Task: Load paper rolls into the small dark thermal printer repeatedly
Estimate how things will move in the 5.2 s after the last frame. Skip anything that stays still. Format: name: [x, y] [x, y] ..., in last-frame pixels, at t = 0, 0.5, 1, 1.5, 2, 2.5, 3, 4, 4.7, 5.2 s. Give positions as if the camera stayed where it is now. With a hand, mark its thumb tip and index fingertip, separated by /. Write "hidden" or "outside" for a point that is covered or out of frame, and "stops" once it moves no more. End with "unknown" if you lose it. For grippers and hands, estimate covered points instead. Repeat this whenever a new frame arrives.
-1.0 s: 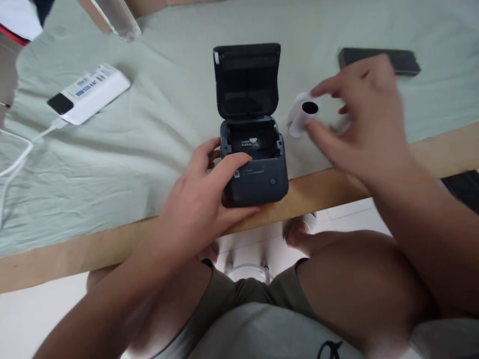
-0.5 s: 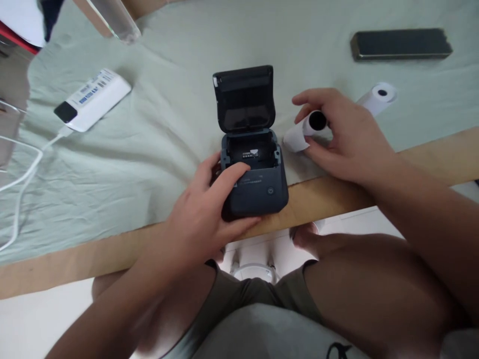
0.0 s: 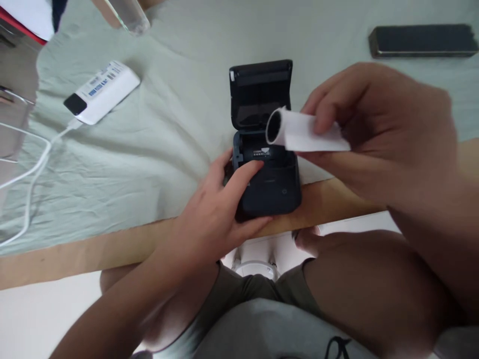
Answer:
white paper roll with wide black core: [303, 131] [264, 151] [270, 161] [273, 169] [272, 182] [272, 182] [272, 182] [272, 182] [308, 137] [332, 106]
left hand: [261, 213]/[259, 164] [266, 210]/[247, 153] [266, 213]/[275, 178] [261, 210]/[270, 183] [263, 211]/[256, 157] [262, 208]/[258, 159] [274, 211]/[238, 149] [272, 212]/[242, 152] [286, 229]/[244, 156] [286, 230]/[244, 155]
right hand: [290, 141]/[306, 136] [273, 141]/[271, 146] [269, 169]/[275, 171] [313, 93]/[290, 71] [268, 150]/[260, 122] [266, 156]/[259, 128] [279, 142]/[273, 125] [280, 128]/[284, 117] unknown

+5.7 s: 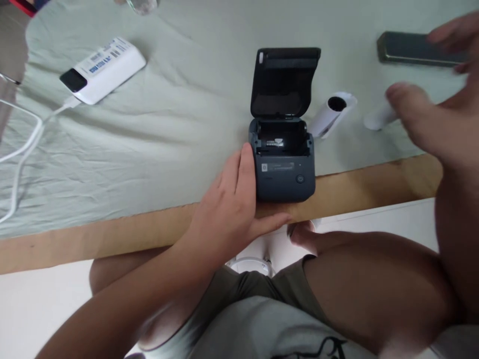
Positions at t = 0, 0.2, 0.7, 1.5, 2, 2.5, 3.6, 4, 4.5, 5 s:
white paper roll with narrow core: [380, 116] [395, 106] [376, 118] [376, 124] [370, 130] [322, 115] [277, 138] [283, 168] [289, 139] [291, 136]
left hand: [295, 217]/[255, 143] [296, 217]/[253, 143] [294, 214]/[255, 143] [294, 216]/[254, 143] [292, 216]/[254, 143] [297, 220]/[255, 141] [278, 211]/[278, 176] [276, 211]/[274, 179] [279, 203]/[267, 142] [271, 197]/[253, 145]
right hand: [374, 98]/[403, 44] [355, 112]/[375, 91] [350, 128]/[357, 96] [336, 132]/[370, 102] [353, 141]/[346, 120] [303, 134]/[314, 119] [291, 120]/[302, 55] [344, 73]/[326, 106] [287, 146]/[328, 168] [294, 140]/[324, 175]

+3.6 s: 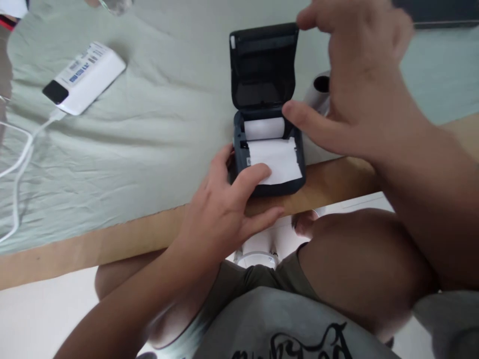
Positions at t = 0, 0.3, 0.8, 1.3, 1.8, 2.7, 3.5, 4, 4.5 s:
white paper roll with narrow core: [265, 130] [275, 161] [277, 130] [279, 126] [275, 123] [275, 123] [270, 129] [330, 96] [404, 56]
left hand: [275, 205]/[271, 169] [272, 205]/[267, 173] [275, 197]/[256, 134] [267, 192]/[244, 139] [268, 192]/[254, 139] [268, 194]/[243, 134] [267, 194]/[243, 135] [273, 198]/[246, 138] [268, 194]/[245, 138]
right hand: [279, 109]/[286, 34] [329, 47]/[317, 89] [279, 137]/[323, 157] [285, 130]/[320, 164] [284, 139]/[305, 150] [285, 130]/[321, 119] [267, 132]/[270, 123] unknown

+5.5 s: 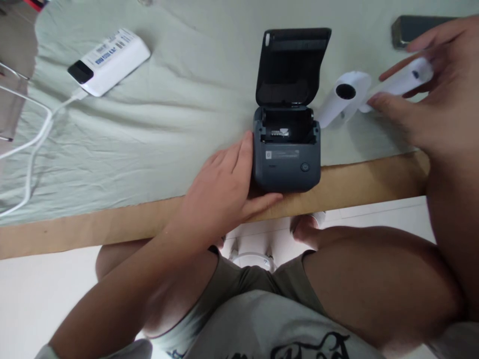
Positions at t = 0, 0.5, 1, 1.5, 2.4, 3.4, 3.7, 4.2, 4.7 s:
white paper roll with wide black core: [338, 103] [338, 103] [338, 103] [338, 103] [339, 121] [296, 106] [283, 129] [287, 143] [287, 157]
white paper roll with narrow core: [399, 84] [378, 92] [382, 96] [388, 96] [410, 88] stops
left hand: [276, 193]/[255, 135] [277, 191]/[253, 132] [277, 191]/[252, 132] [277, 191]/[254, 133] [280, 195]/[257, 134] [278, 194]/[252, 135] [282, 198]/[254, 134] [274, 193]/[281, 157] [271, 191]/[278, 164]
right hand: [348, 106]/[388, 54] [336, 123]/[372, 70] [342, 112]/[390, 56] [356, 102]/[394, 49] [316, 136]/[325, 83] [300, 112]/[299, 114] [296, 121]/[289, 127] [314, 120]/[319, 110] [319, 97]/[322, 91]

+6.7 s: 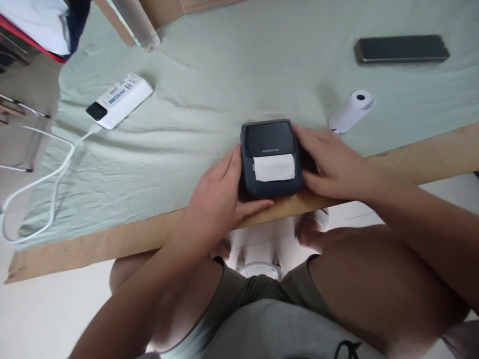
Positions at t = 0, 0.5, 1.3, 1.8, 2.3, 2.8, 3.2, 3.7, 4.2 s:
left hand: [273, 203]/[251, 143] [271, 204]/[248, 155] [269, 205]/[241, 143] [267, 203]/[244, 152] [266, 202]/[249, 147] [250, 154]/[251, 148] [249, 145]/[250, 149] [248, 144]/[246, 155] [250, 161]/[232, 142]
right hand: [295, 170]/[275, 127] [297, 171]/[268, 139] [295, 162]/[285, 122] [291, 161]/[287, 123] [288, 140]/[289, 120] [286, 128]/[286, 121] [278, 128]/[284, 125] [281, 131]/[285, 127] [281, 133]/[284, 128]

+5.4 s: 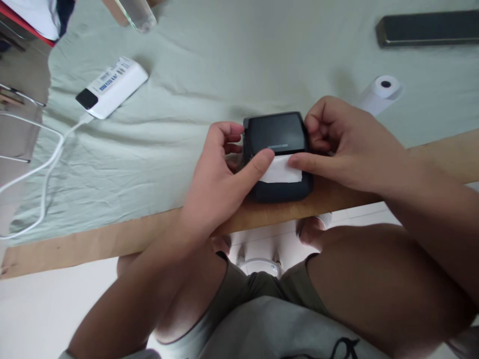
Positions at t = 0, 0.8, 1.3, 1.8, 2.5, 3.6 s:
left hand: [268, 153]/[245, 133] [266, 183]/[248, 123] [275, 192]/[248, 124] unknown
right hand: [283, 161]/[313, 136] [287, 180]/[309, 139] [286, 189]/[306, 141] [294, 151]/[300, 137] [309, 160]/[277, 152] [302, 151]/[301, 97]

